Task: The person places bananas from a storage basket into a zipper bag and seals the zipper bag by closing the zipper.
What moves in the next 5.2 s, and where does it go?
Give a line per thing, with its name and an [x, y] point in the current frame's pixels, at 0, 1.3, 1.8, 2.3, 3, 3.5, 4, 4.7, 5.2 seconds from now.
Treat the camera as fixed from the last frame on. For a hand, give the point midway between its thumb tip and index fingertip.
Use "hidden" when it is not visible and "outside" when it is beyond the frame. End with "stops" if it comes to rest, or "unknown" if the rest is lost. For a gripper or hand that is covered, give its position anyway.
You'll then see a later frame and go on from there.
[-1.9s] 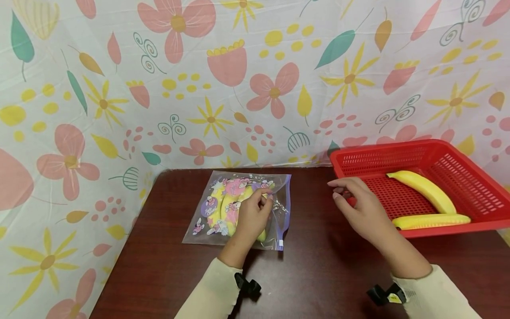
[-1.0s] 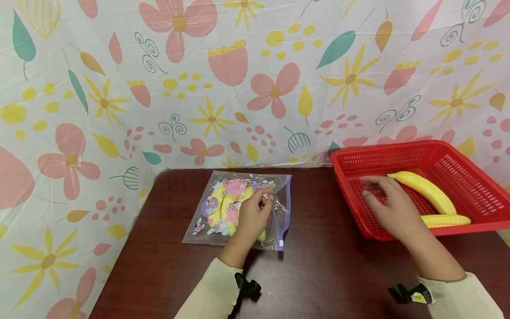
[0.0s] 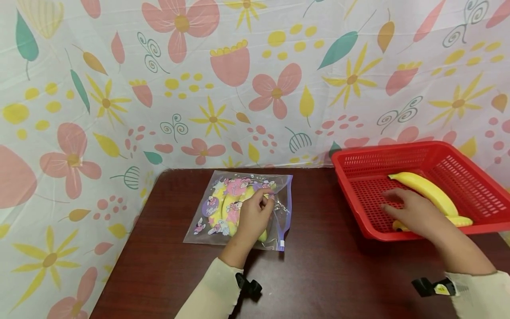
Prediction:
yellow banana: [450, 222] [420, 223] [412, 220] [405, 216] [402, 214] [401, 211] [400, 203] [400, 187] [400, 189]
right hand: [389, 201] [411, 219] [405, 219] [404, 215] [405, 214] [404, 212] [400, 206] [402, 190] [401, 181]

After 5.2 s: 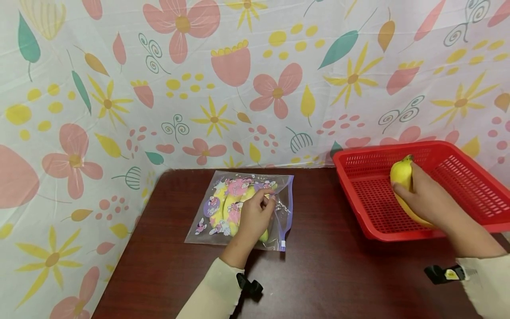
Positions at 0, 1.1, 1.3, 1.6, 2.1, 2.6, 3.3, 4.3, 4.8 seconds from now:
yellow banana: [402, 189] [396, 187] [394, 188] [390, 189] [381, 192] [370, 193] [354, 197] [328, 206] [318, 210]
right hand: [402, 180] [407, 163] [406, 162] [402, 162] [397, 163] [385, 167] [366, 174] [338, 184] [329, 191]

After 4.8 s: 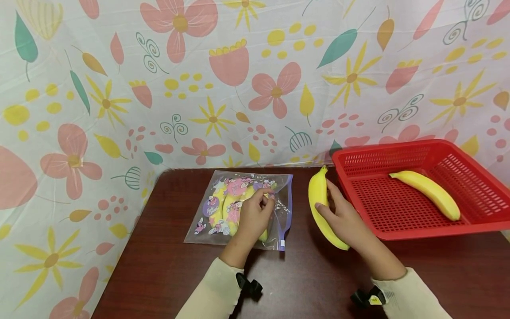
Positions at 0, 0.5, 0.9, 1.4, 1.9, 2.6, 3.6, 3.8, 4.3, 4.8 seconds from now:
yellow banana: [317, 209] [307, 214] [300, 217] [291, 218] [286, 218] [283, 217] [280, 217] [279, 217] stops
right hand: [328, 190] [315, 198] [307, 202] [302, 204] [297, 206] [296, 208] [291, 213] stops

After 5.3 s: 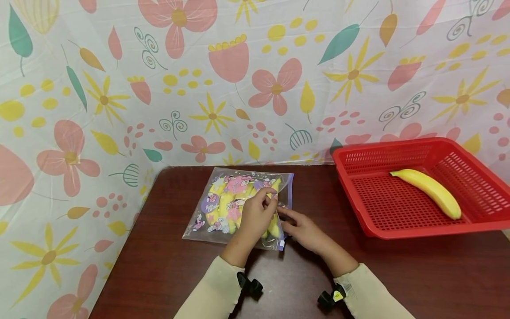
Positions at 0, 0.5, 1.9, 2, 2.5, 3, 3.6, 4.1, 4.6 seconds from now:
right hand: [286, 216] [285, 216] [285, 218] [284, 218] [290, 211] [296, 206] [308, 200] [326, 189] [345, 182]

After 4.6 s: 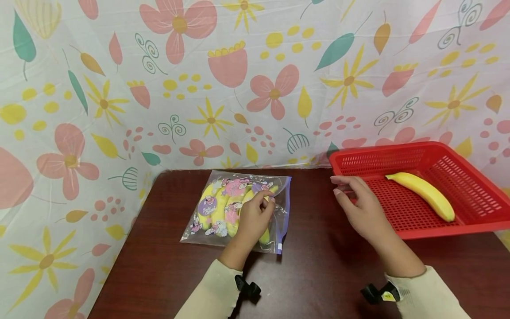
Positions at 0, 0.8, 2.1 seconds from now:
right hand: [341, 184] [362, 182] [388, 189]

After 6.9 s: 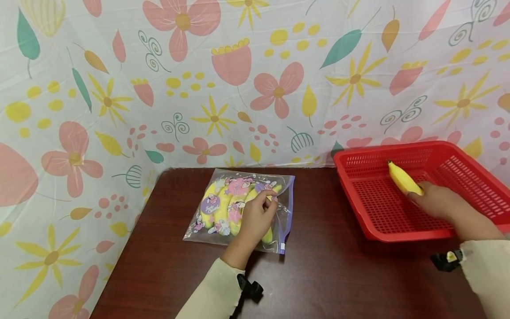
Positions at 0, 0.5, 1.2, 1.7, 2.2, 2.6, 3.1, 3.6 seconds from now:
yellow banana: hidden [406, 182] [400, 180] [393, 177] [382, 177] [373, 177] [359, 181] [340, 189]

